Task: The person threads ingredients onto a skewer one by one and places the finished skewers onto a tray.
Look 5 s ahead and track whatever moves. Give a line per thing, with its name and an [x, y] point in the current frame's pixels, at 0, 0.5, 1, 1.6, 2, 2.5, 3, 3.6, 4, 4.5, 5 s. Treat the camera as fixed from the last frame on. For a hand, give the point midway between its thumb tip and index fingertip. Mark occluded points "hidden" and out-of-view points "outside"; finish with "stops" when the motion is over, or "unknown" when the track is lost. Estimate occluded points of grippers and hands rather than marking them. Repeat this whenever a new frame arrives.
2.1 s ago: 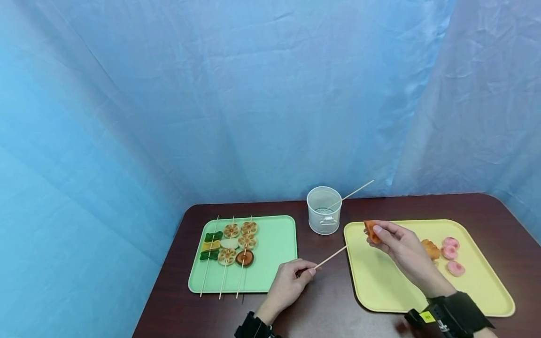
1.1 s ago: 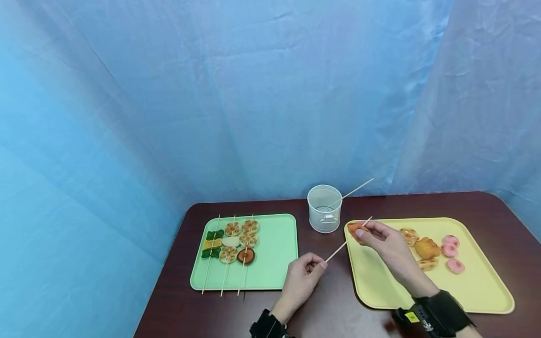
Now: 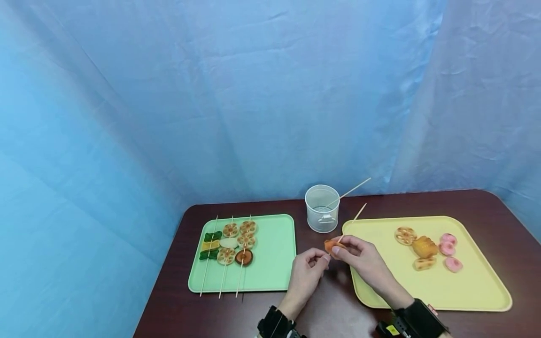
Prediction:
wooden skewer: [341, 238] [339, 237] [329, 236] [324, 236] [323, 237] [324, 237] [323, 237] [327, 240] [329, 244] [334, 249] [336, 254]
orange-brown spotted food wedge: [333, 247] [333, 251] [322, 251] [317, 251] [317, 252] [317, 252] [317, 252] [319, 255] [321, 258] [325, 262] [328, 266]
pale yellow spotted food wedge: [424, 263] [424, 263] [424, 263] [424, 263] [420, 264] [420, 264] [412, 251] [387, 238] [376, 231] [374, 225] [373, 221]
left hand: [331, 258] [329, 258] [318, 258] [315, 259] [314, 259] [314, 258] [314, 259] [316, 262] [317, 263] [321, 269] [323, 272]
right hand: [333, 246] [344, 241] [393, 229] [414, 258] [414, 265] [421, 266] [411, 254] [385, 238] [376, 228] [374, 220] [376, 217]

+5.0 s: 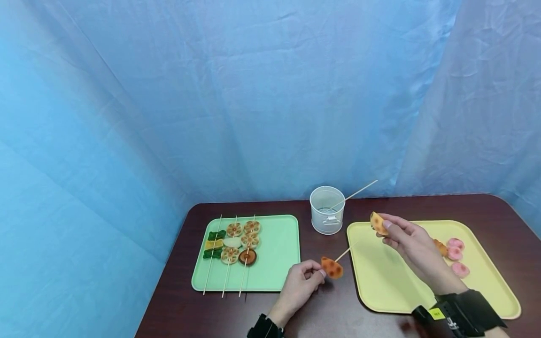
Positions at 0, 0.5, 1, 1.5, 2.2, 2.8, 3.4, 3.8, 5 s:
pale yellow spotted food wedge: [380, 223] [379, 224] [379, 224] [372, 227] [352, 243] [345, 251] [340, 248] [337, 249] [334, 249]
right hand: [382, 220] [381, 220] [381, 220] [374, 222] [355, 239] [346, 248] [360, 243] [386, 239] [423, 241]

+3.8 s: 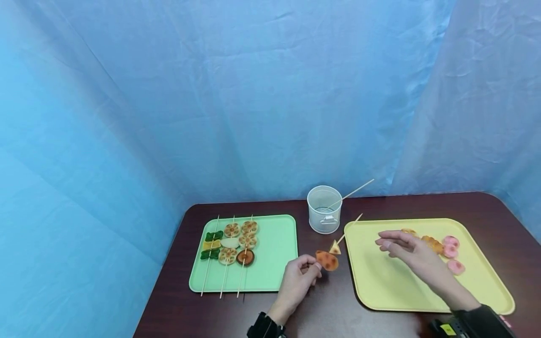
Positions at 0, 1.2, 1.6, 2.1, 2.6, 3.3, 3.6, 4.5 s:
golden fried nugget: [433, 245] [428, 242] [427, 242] [419, 235] [393, 231] [376, 219] [375, 216] [368, 222]
right hand: [383, 238] [419, 240] [422, 241] [412, 232] [396, 223] [381, 215] [379, 213] [371, 216]

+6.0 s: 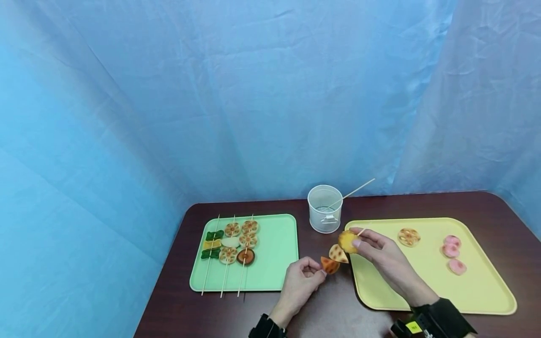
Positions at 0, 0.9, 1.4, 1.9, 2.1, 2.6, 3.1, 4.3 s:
lotus root slice: [409, 238] [409, 238] [409, 238] [409, 238] [409, 238] [407, 235] [407, 235] [398, 236]
right hand: [352, 234] [353, 234] [384, 227] [406, 220] [406, 224] [406, 232] [406, 233] [396, 236]

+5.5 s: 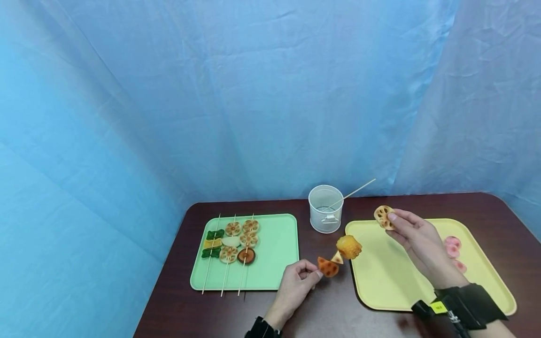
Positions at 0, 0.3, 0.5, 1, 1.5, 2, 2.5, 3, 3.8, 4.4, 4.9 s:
wooden skewer: [337, 258] [337, 258] [337, 258] [337, 257] [335, 257] [334, 255] [334, 256] [324, 252] [277, 242] [266, 243] [267, 245]
orange-brown spotted food wedge: [328, 268] [328, 267] [328, 267] [327, 267] [325, 267] [323, 266] [324, 266] [315, 264] [276, 255] [267, 253] [267, 255]
pale yellow spotted food wedge: [337, 258] [337, 258] [337, 258] [336, 256] [333, 256] [331, 256] [331, 256] [322, 252] [277, 242] [266, 241] [266, 243]
golden fried nugget: [349, 247] [349, 247] [349, 248] [348, 247] [345, 247] [343, 246] [344, 247] [334, 244] [280, 228] [267, 229] [268, 232]
lotus root slice: [385, 218] [382, 217] [379, 219] [370, 226] [359, 233] [357, 233] [358, 234] [349, 230] [284, 210] [268, 216] [268, 219]
left hand: [323, 273] [323, 273] [323, 273] [323, 272] [322, 271] [317, 271] [319, 270] [308, 268] [276, 264] [268, 260] [267, 262]
right hand: [391, 214] [387, 215] [385, 216] [375, 222] [365, 230] [363, 231] [363, 231] [355, 228] [369, 223] stops

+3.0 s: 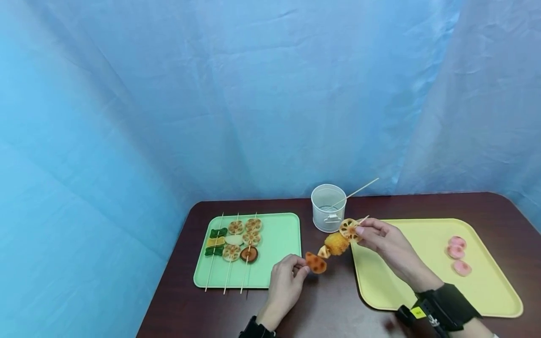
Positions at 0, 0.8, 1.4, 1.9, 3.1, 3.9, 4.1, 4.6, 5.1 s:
wooden skewer: [326, 252] [279, 241] [269, 242] [269, 244] [264, 247] stops
orange-brown spotted food wedge: [316, 263] [277, 254] [269, 252] [269, 254] [264, 256] stops
pale yellow spotted food wedge: [324, 252] [279, 241] [268, 240] [269, 242] [264, 246] stops
golden fried nugget: [336, 243] [282, 227] [269, 228] [270, 231] [265, 234] stops
lotus root slice: [351, 230] [287, 209] [270, 215] [270, 218] [265, 221] stops
wooden skewer: [350, 195] [350, 195] [350, 195] [350, 195] [350, 195] [350, 195] [350, 196] [361, 195] [371, 191]
left hand: [310, 267] [278, 263] [270, 259] [270, 261] [300, 242] [300, 241] [303, 243] stops
right hand: [357, 228] [372, 223] [370, 227] [371, 227] [379, 235] [383, 181] [375, 179] [389, 182] [422, 197]

